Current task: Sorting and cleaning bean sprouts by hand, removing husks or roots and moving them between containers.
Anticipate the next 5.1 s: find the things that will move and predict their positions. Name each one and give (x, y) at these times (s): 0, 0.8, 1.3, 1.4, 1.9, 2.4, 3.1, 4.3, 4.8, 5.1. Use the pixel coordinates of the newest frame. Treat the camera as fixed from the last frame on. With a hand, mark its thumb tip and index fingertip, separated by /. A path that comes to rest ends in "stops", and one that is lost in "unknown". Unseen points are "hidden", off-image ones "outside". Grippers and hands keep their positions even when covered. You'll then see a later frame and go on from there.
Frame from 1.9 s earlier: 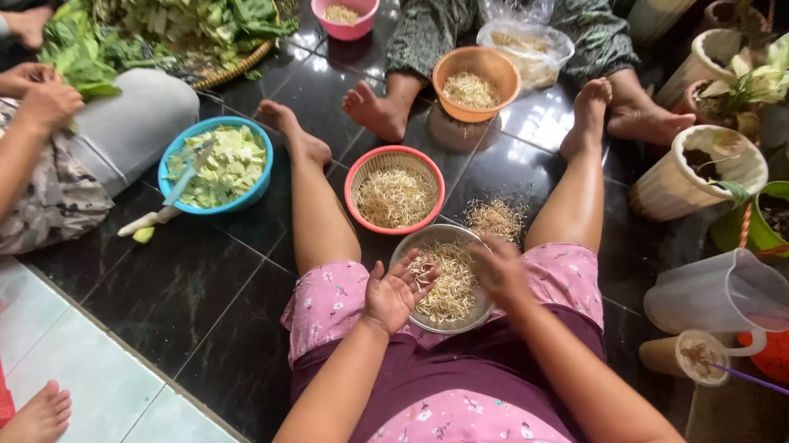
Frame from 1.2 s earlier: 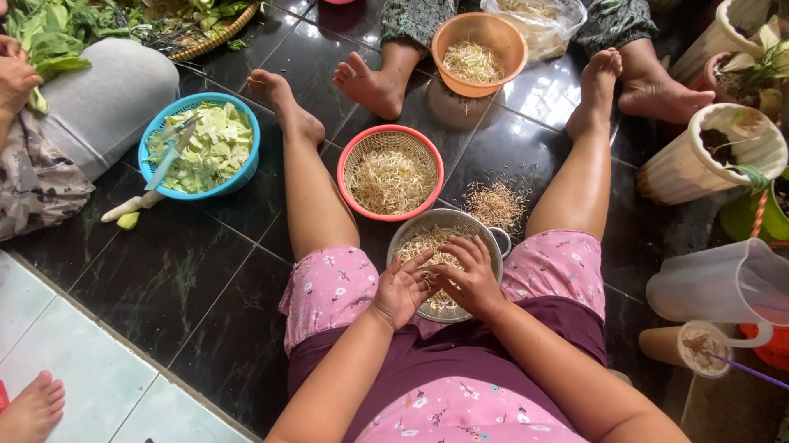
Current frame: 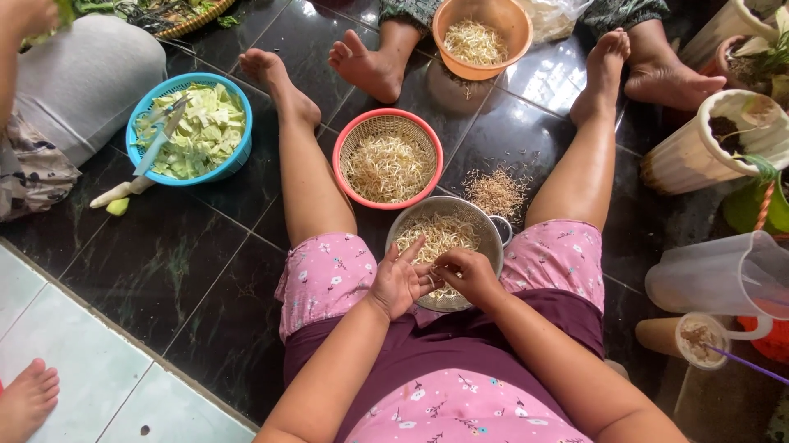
left hand: (389, 242)/(424, 234) (374, 239)/(423, 236) (374, 245)/(416, 250) (376, 244)/(416, 250) (325, 145)/(352, 136) (389, 232)/(404, 231) (430, 259)/(427, 240) (428, 255)/(426, 254) (425, 257)/(422, 257) (423, 254)/(420, 256)
right hand: (436, 272)/(434, 264) (466, 248)/(463, 243) (416, 254)/(406, 255) (417, 254)/(403, 252) (473, 234)/(469, 231) (428, 260)/(430, 253) (439, 247)/(438, 239) (432, 250)/(433, 256) (432, 253)/(434, 254) (447, 243)/(448, 242)

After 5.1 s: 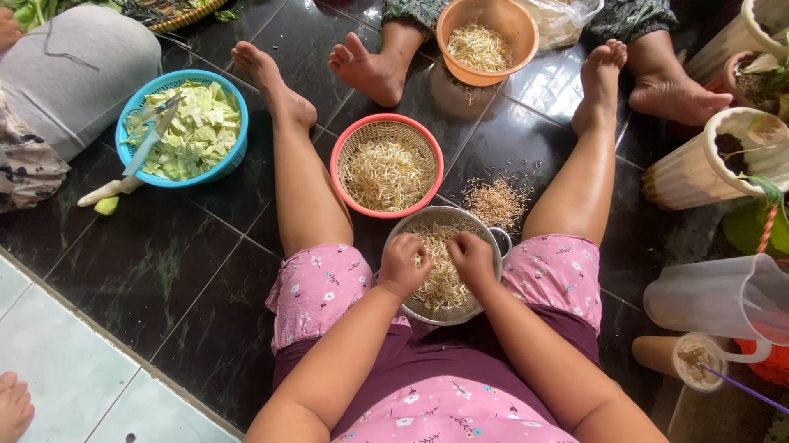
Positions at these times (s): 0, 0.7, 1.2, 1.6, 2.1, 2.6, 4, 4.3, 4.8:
right hand: (448, 245)/(449, 244) (439, 259)/(438, 253) (436, 259)/(435, 258) (448, 253)/(446, 250) (440, 264)/(442, 259) (442, 245)/(440, 253) (433, 257)/(432, 253) (438, 244)/(437, 236) (432, 256)/(433, 253)

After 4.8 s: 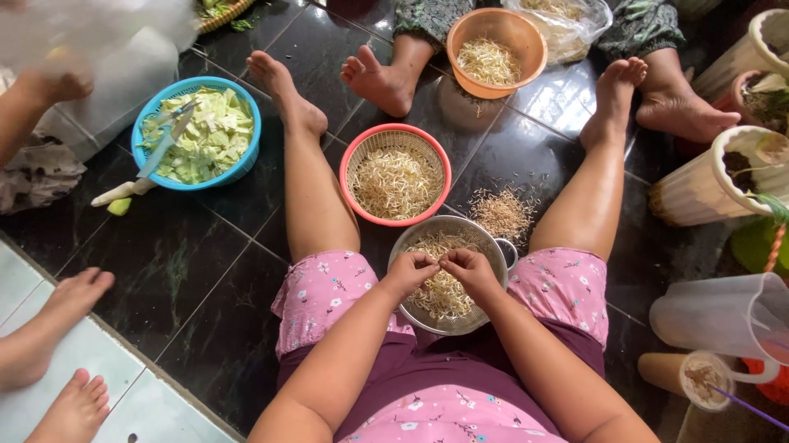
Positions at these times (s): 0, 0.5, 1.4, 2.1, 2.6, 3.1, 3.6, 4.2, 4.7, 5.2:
small handful of bean sprouts: (432, 267) (431, 268) (416, 265) (426, 265) (426, 269) (422, 272) (412, 267) (425, 267) (429, 271) (425, 263)
left hand: (440, 269)/(438, 265) (434, 272)/(436, 270) (425, 256)/(426, 251) (433, 263)/(431, 260) (435, 265)/(429, 266) (432, 265)/(427, 268) (414, 248)/(418, 250) (435, 261)/(434, 257) (436, 270)/(436, 266) (434, 258)/(430, 257)

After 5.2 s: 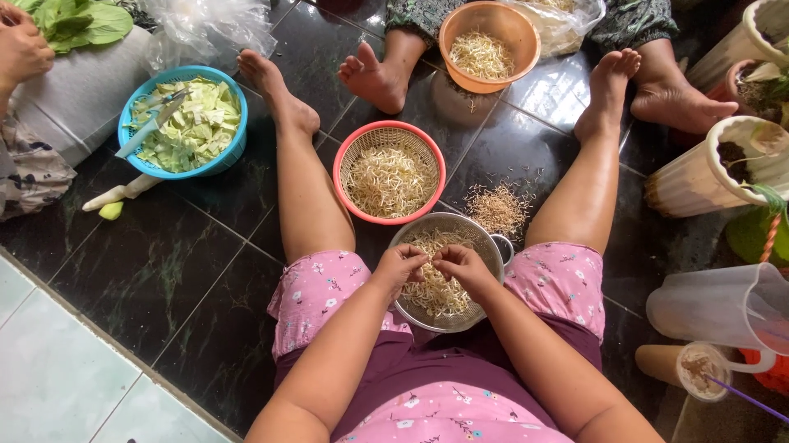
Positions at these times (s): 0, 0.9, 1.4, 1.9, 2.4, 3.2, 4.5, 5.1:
small handful of bean sprouts: (420, 262) (422, 265) (414, 267) (421, 268) (424, 264) (421, 262) (400, 264) (403, 265)
left hand: (429, 257)/(426, 255) (429, 258)/(426, 258) (417, 258)/(420, 254) (429, 262)/(431, 258) (433, 257)/(431, 254) (434, 259)/(429, 253) (401, 242)/(407, 246) (407, 245)/(408, 248)
right hand: (432, 264)/(434, 260) (434, 264)/(436, 263) (468, 255)/(465, 248) (448, 262)/(448, 257) (436, 261)/(435, 267) (433, 261)/(434, 261) (423, 279)/(428, 275) (421, 272)/(420, 265)

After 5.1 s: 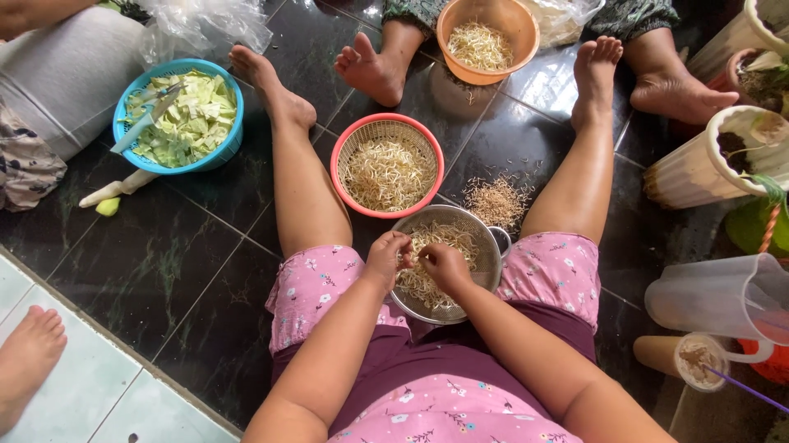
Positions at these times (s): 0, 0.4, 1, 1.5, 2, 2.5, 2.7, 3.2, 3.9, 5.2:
small handful of bean sprouts: (403, 256) (417, 254) (413, 258) (405, 257) (415, 259) (422, 262) (422, 262) (421, 262) (407, 261) (423, 259)
left hand: (407, 236)/(408, 239) (425, 251)/(422, 249) (421, 253)/(421, 252) (406, 236)/(414, 242) (427, 250)/(423, 250) (431, 260)/(428, 260) (431, 260)/(428, 260) (430, 261)/(427, 259) (412, 238)/(414, 245) (430, 262)/(429, 258)
right hand: (421, 263)/(420, 257) (425, 254)/(426, 247) (436, 252)/(434, 249) (439, 280)/(444, 276) (439, 264)/(437, 258) (435, 262)/(433, 258) (435, 263)/(433, 257) (436, 256)/(440, 253) (444, 271)/(445, 268) (433, 258)/(435, 256)

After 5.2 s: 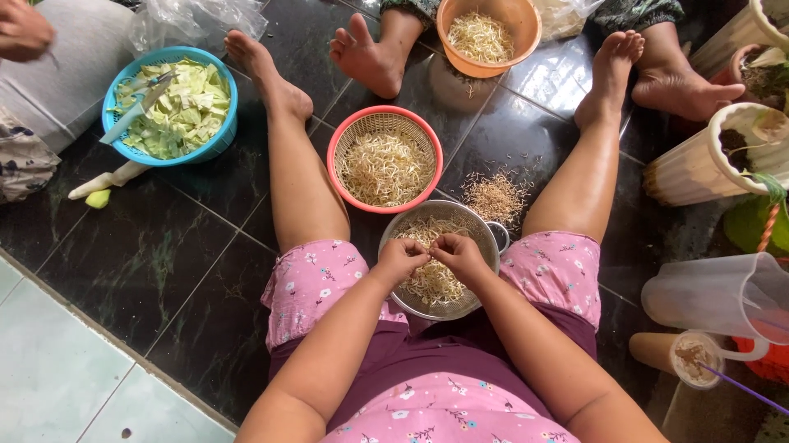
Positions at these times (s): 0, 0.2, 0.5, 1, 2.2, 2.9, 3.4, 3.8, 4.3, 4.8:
left hand: (428, 258)/(427, 254) (420, 252)/(424, 251) (405, 235)/(409, 236) (413, 236)/(413, 240) (424, 246)/(423, 243) (405, 226)/(422, 244) (406, 225)/(430, 243) (418, 236)/(426, 243) (427, 252)/(425, 251) (417, 246)/(419, 246)
right hand: (431, 253)/(433, 252) (442, 246)/(440, 242) (438, 257)/(434, 251) (437, 259)/(435, 254) (440, 242)/(438, 241) (456, 234)/(455, 229) (426, 260)/(421, 248) (433, 254)/(432, 248) (432, 254)/(431, 248) (495, 208)/(491, 202)

